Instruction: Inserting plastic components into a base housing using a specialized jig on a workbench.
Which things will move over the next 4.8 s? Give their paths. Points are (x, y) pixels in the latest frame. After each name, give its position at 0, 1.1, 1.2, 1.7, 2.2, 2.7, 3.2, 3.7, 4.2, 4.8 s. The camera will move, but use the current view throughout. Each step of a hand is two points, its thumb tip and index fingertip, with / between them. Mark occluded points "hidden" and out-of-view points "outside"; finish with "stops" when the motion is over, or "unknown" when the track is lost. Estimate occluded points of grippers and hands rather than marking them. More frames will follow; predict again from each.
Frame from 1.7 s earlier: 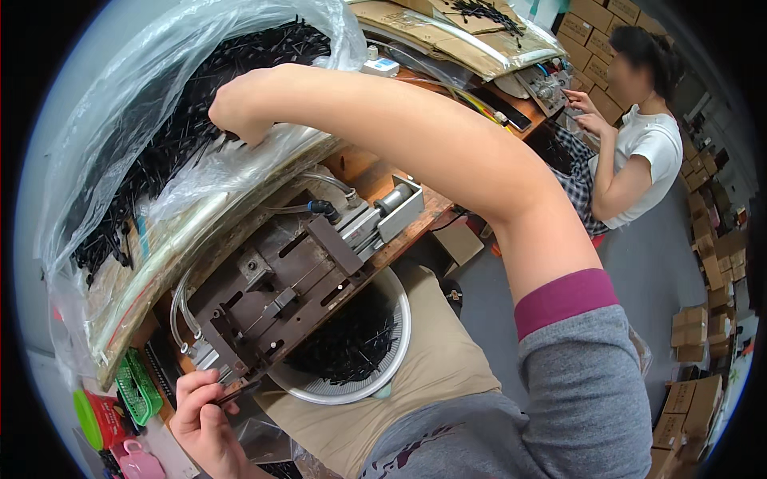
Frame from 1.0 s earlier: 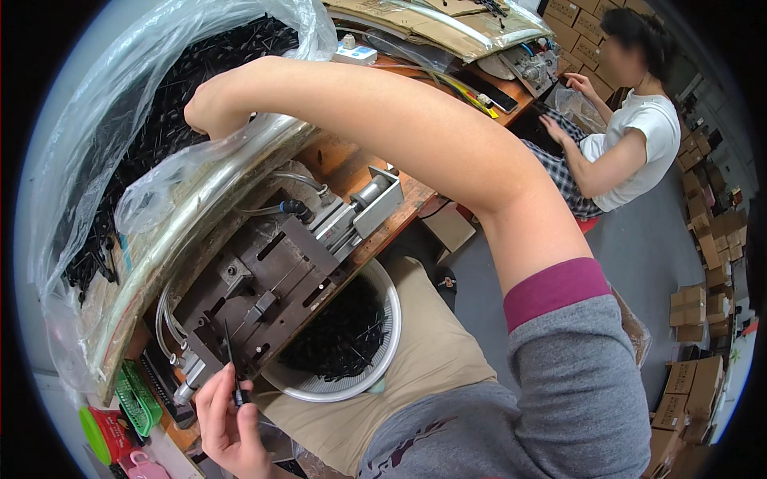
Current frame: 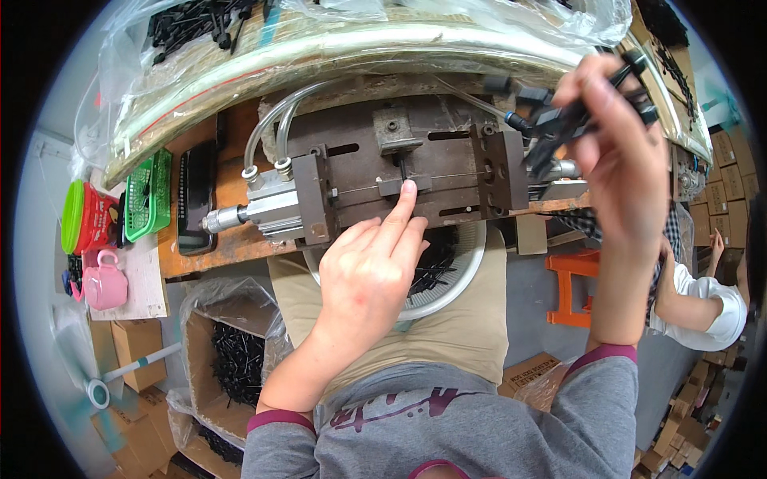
bunch of black plastic wands: (581, 114) (524, 228) (528, 224) (512, 241) (507, 188) (528, 239) (457, 265) (392, 270) (359, 256) (394, 241)
black plastic wand: (404, 169) (404, 183) (403, 177) (404, 192) hidden hidden hidden hidden hidden hidden
black plastic wand: hidden hidden hidden (469, 284) (415, 217) (405, 173) hidden hidden hidden hidden
black plastic wand: hidden hidden hidden hidden hidden hidden (481, 248) (442, 193) (408, 173) hidden
left hand: (416, 247)/(413, 225) (411, 265)/(411, 240) (415, 257)/(417, 232) (457, 312)/(463, 255) (423, 290)/(425, 255) (411, 260)/(416, 227) (459, 299)/(458, 236) (395, 268)/(402, 304) (352, 261)/(378, 297) (378, 250)/(403, 276)
right hand: (592, 78)/(564, 73) (522, 230)/(524, 208) (523, 231)/(524, 207) (486, 244)/(481, 239) (491, 224)/(488, 196) (543, 221)/(547, 208) (473, 244)/(476, 217) (454, 241)/(447, 221) (417, 238)/(413, 214) (409, 311)/(405, 288)

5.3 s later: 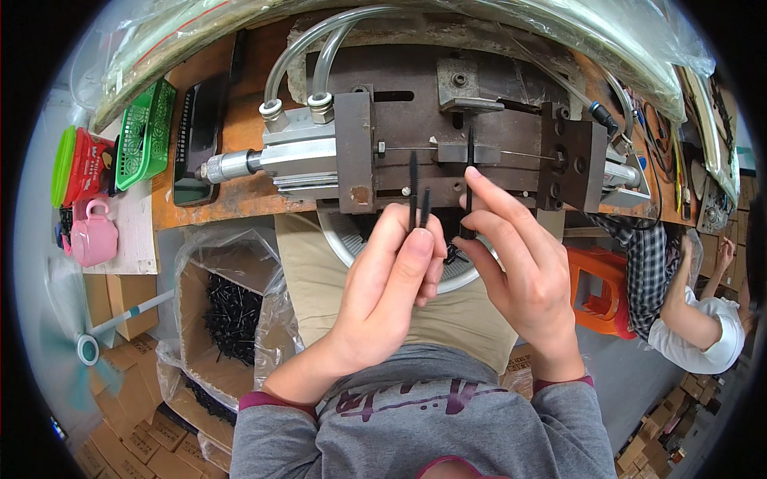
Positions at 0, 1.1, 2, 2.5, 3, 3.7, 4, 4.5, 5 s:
black plastic wand: hidden (368, 212) (412, 140) (469, 133) (473, 135) hidden hidden hidden hidden
left hand: (419, 230)/(435, 252) (395, 244)/(419, 193) (425, 242)/(424, 202) (466, 228)/(470, 206) (466, 230)/(467, 208) (469, 321)/(488, 263) (452, 288)/(475, 232) outside outside

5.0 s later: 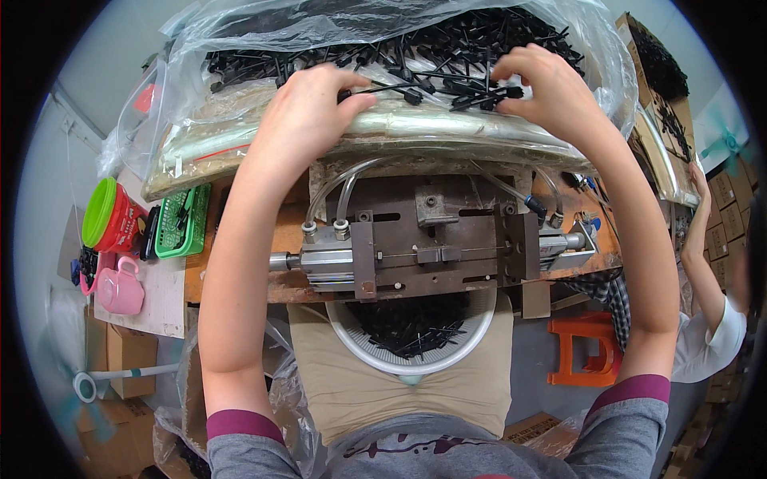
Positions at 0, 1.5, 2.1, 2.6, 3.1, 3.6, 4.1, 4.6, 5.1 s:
bunch of black plastic wands: (485, 93) (495, 79) (543, 89) (525, 286) (517, 327) (530, 302) (525, 298) (542, 288) (559, 293)
black plastic wand: (372, 91) (443, 243) hidden hidden hidden hidden hidden hidden hidden
black plastic wand: hidden hidden hidden (452, 260) (447, 295) (440, 250) (439, 243) hidden hidden
black plastic wand: hidden hidden hidden hidden hidden hidden hidden (494, 322) (439, 244)
left hand: (374, 95)/(364, 83) (444, 311)/(445, 291) (457, 244)/(464, 200) (466, 316)/(468, 264) (464, 353)/(467, 299) (438, 320)/(444, 295) (441, 316)/(446, 293) (458, 370)/(471, 343) (435, 312)/(434, 305)
right hand: (509, 99)/(500, 75) (502, 93)/(490, 77) (533, 89)/(512, 72) (475, 310)/(467, 277) (474, 340)/(466, 310) (517, 311)/(502, 298) (537, 279)/(510, 279) (537, 284)/(511, 279) (544, 294)/(530, 278)

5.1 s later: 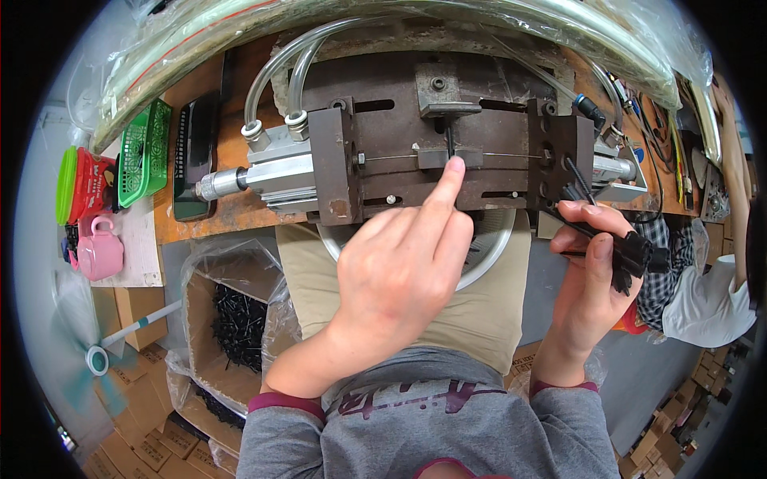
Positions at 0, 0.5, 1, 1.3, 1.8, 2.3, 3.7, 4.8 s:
bunch of black plastic wands: (617, 243) (568, 277) (599, 258) (583, 259) (519, 266) (590, 245) (596, 256) (560, 271)
black plastic wand: (451, 144) (451, 165) hidden hidden hidden hidden hidden hidden
black plastic wand: hidden hidden (461, 188) (450, 144) (451, 173) hidden hidden hidden
black plastic wand: hidden hidden hidden hidden (504, 281) (453, 153) hidden hidden
black plastic wand: hidden hidden hidden hidden hidden hidden (453, 144) (454, 163)
left hand: (443, 238)/(441, 230) (474, 276)/(475, 235) (460, 264)/(460, 232) (455, 237)/(455, 214) (496, 309)/(501, 260) (451, 247)/(462, 216) (452, 241)/(457, 215) (446, 260)/(448, 235)
right hand: (600, 242)/(579, 210) (533, 260)/(542, 217) (544, 238)/(564, 216) (536, 233)/(558, 216) (493, 263)/(497, 213) (569, 230)/(574, 206) (557, 239)/(570, 201) (511, 246)/(534, 219)

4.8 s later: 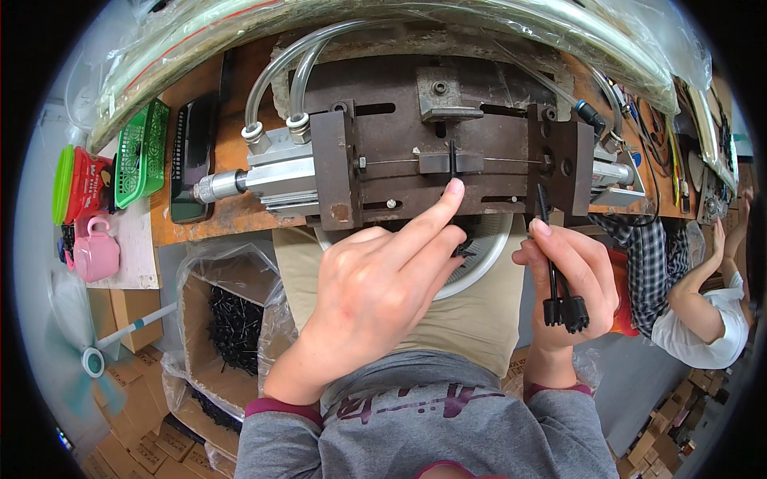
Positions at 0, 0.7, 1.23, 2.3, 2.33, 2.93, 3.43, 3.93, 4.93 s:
bunch of black plastic wands: (558, 275) (509, 287) hidden hidden hidden hidden hidden hidden hidden
black plastic wand: hidden hidden (497, 247) (486, 251) (485, 252) (486, 244) (482, 247) (481, 245) (457, 149)
black plastic wand: hidden hidden (515, 311) (509, 319) (508, 319) (506, 309) (502, 311) (501, 309) (558, 243)
left hand: (445, 265)/(447, 239) (491, 329)/(499, 283) (482, 327)/(498, 289) (475, 327)/(484, 294) (474, 326)/(484, 294) (472, 318)/(483, 287) (470, 319)/(480, 288) (469, 317)/(480, 286) (457, 246)/(459, 217)
right hand: (510, 251)/(533, 224) (482, 285)/(489, 234) (477, 287)/(490, 237) (474, 302)/(479, 254) (474, 301)/(480, 253) (472, 294)/(480, 245) (470, 296)/(476, 248) (472, 295)/(476, 246) (500, 301)/(554, 255)

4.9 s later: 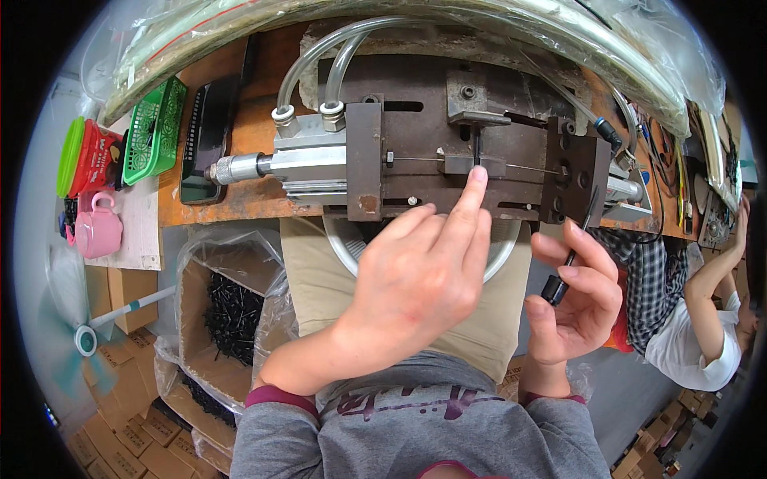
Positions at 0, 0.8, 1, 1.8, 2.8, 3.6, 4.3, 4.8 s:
bunch of black plastic wands: hidden hidden hidden hidden hidden hidden outside (637, 17)
black plastic wand: (477, 153) (473, 161) (476, 187) hidden hidden hidden hidden hidden
black plastic wand: (572, 251) (557, 209) (513, 195) hidden hidden hidden hidden hidden
black plastic wand: hidden hidden hidden (472, 86) (477, 175) hidden hidden hidden
black plastic wand: hidden hidden outside outside (535, 174) (470, 178) hidden hidden
black plastic wand: hidden hidden hidden hidden hidden outside (422, 45) (476, 154)
left hand: (472, 248)/(477, 220) (479, 236)/(480, 198) (489, 10)/outside (459, 182)/(498, 126) outside outside (435, 169)/(452, 91) (472, 244)/(478, 220)
right hand: (512, 304)/(567, 263) (509, 266)/(536, 238) (495, 250)/(506, 227) (558, 109)/(564, 69) (517, 241)/(533, 215) (562, 50)/(565, 22) outside (657, 25)/(641, 1)

